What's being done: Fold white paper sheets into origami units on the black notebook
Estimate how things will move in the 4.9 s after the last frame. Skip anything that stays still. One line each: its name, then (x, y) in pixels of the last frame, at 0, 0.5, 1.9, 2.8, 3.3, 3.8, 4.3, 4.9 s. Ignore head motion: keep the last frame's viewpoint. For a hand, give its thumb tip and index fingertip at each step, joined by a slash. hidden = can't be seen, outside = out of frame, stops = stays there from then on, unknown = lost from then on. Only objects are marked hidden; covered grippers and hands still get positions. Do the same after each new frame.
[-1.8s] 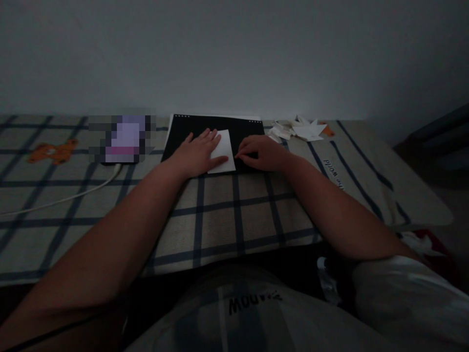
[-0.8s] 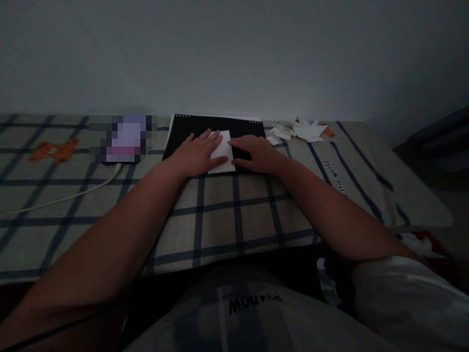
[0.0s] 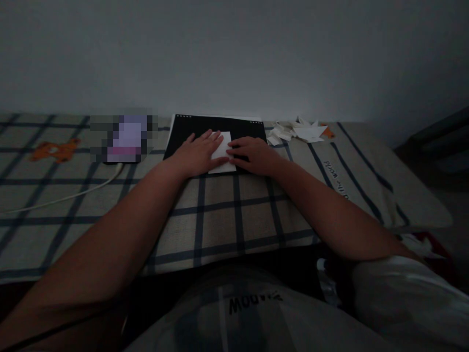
left hand: (227, 158)/(223, 136) (227, 158)/(224, 137) (214, 147)/(219, 137) (211, 146)/(216, 146) (208, 159)/(215, 145) (210, 175)/(214, 142) (213, 158)/(214, 152) (212, 157)/(208, 149)

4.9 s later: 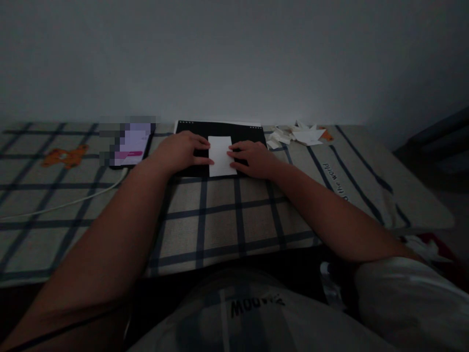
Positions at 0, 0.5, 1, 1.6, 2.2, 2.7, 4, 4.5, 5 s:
left hand: (214, 161)/(210, 153) (214, 163)/(210, 148) (214, 162)/(212, 149) (211, 154)/(210, 146) (210, 147)/(212, 142) (210, 165)/(213, 144) (218, 159)/(221, 148) (220, 164)/(221, 145) (215, 155)/(220, 154)

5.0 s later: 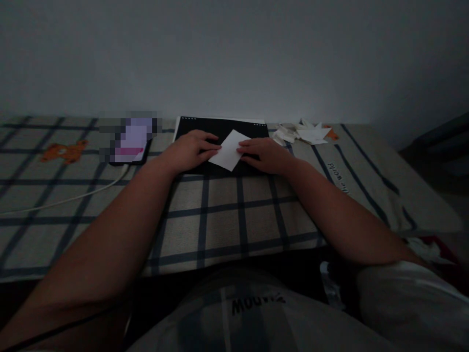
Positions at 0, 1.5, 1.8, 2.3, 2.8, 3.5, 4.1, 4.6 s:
left hand: (217, 152)/(222, 151) (218, 140)/(216, 148) (213, 131)/(212, 143) (210, 141)/(214, 131) (224, 159)/(228, 152) (233, 171)/(235, 156) (234, 174)/(237, 152) unknown
right hand: (242, 158)/(234, 151) (244, 142)/(236, 131) (237, 166)/(231, 159) (238, 165)/(232, 164) (240, 155)/(238, 152) (250, 147)/(244, 143) (245, 148)/(237, 143) (237, 151)/(231, 139)

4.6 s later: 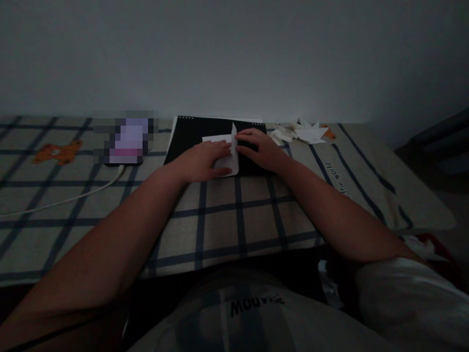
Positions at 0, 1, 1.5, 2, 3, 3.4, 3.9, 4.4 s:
right hand: (235, 151)/(229, 139) (234, 161)/(224, 147) (234, 159)/(223, 149) (233, 158)/(224, 145) stops

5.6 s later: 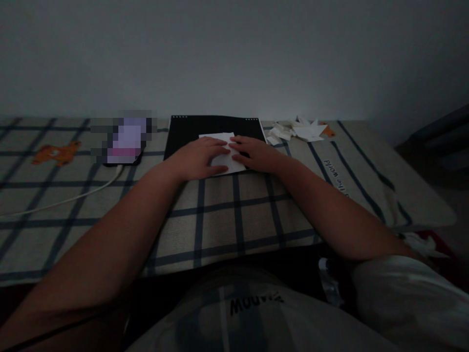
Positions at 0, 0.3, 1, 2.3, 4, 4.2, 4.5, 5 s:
left hand: (226, 169)/(229, 152) (226, 169)/(231, 152) (226, 169)/(230, 153) (230, 156)/(228, 155) stops

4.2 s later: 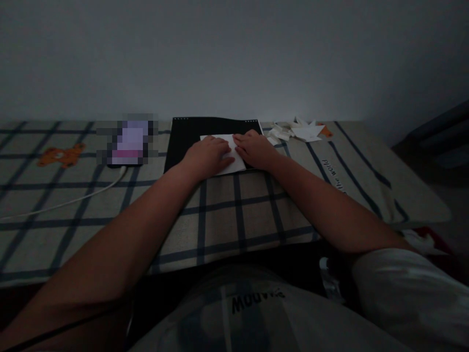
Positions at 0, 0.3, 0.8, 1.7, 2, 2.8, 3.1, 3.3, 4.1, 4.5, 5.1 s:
left hand: (231, 158)/(227, 155) (231, 158)/(228, 155) (231, 158)/(228, 154) (231, 157)/(226, 154) (231, 157)/(226, 155) (231, 157)/(227, 154) (231, 157)/(227, 154) (233, 156)/(228, 152) (221, 150)/(220, 150) (218, 147)/(219, 145) (224, 155)/(223, 151)
right hand: (237, 147)/(230, 142) (235, 148)/(230, 143) (236, 148)/(230, 149) (242, 156)/(247, 164) (242, 160)/(248, 167) (241, 156)/(243, 166) (239, 160)/(234, 164) (237, 169)/(231, 162) (232, 171)/(229, 149) (234, 173)/(228, 159) (247, 149)/(240, 151)

